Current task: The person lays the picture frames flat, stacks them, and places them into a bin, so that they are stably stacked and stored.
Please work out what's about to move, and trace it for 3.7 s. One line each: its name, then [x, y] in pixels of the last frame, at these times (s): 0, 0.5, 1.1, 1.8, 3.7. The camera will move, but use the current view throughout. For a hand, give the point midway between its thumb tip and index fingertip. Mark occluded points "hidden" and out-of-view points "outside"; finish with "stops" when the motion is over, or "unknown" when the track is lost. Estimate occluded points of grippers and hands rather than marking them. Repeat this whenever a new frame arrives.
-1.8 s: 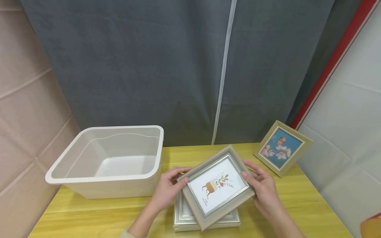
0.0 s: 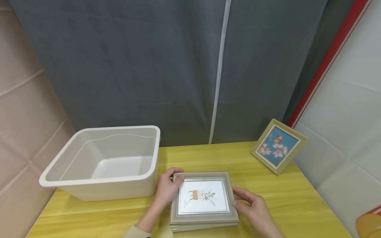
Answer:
right hand: [233, 197] [232, 196] [235, 194] [280, 162] unknown

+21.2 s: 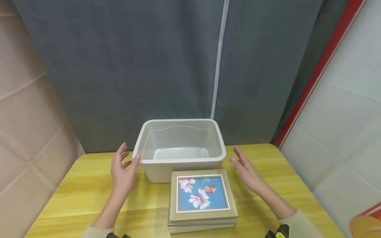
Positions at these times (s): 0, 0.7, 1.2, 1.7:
left hand: [131, 151] [167, 183] [174, 186] [175, 186]
right hand: [234, 153] [227, 184] stops

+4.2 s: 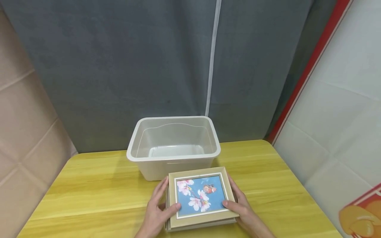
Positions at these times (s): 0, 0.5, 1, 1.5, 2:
wooden picture frame with blue flower print: [201, 195] [201, 195] [201, 196] [196, 198] [192, 202]
left hand: [172, 192] [172, 192] [170, 191] [165, 192] [159, 196]

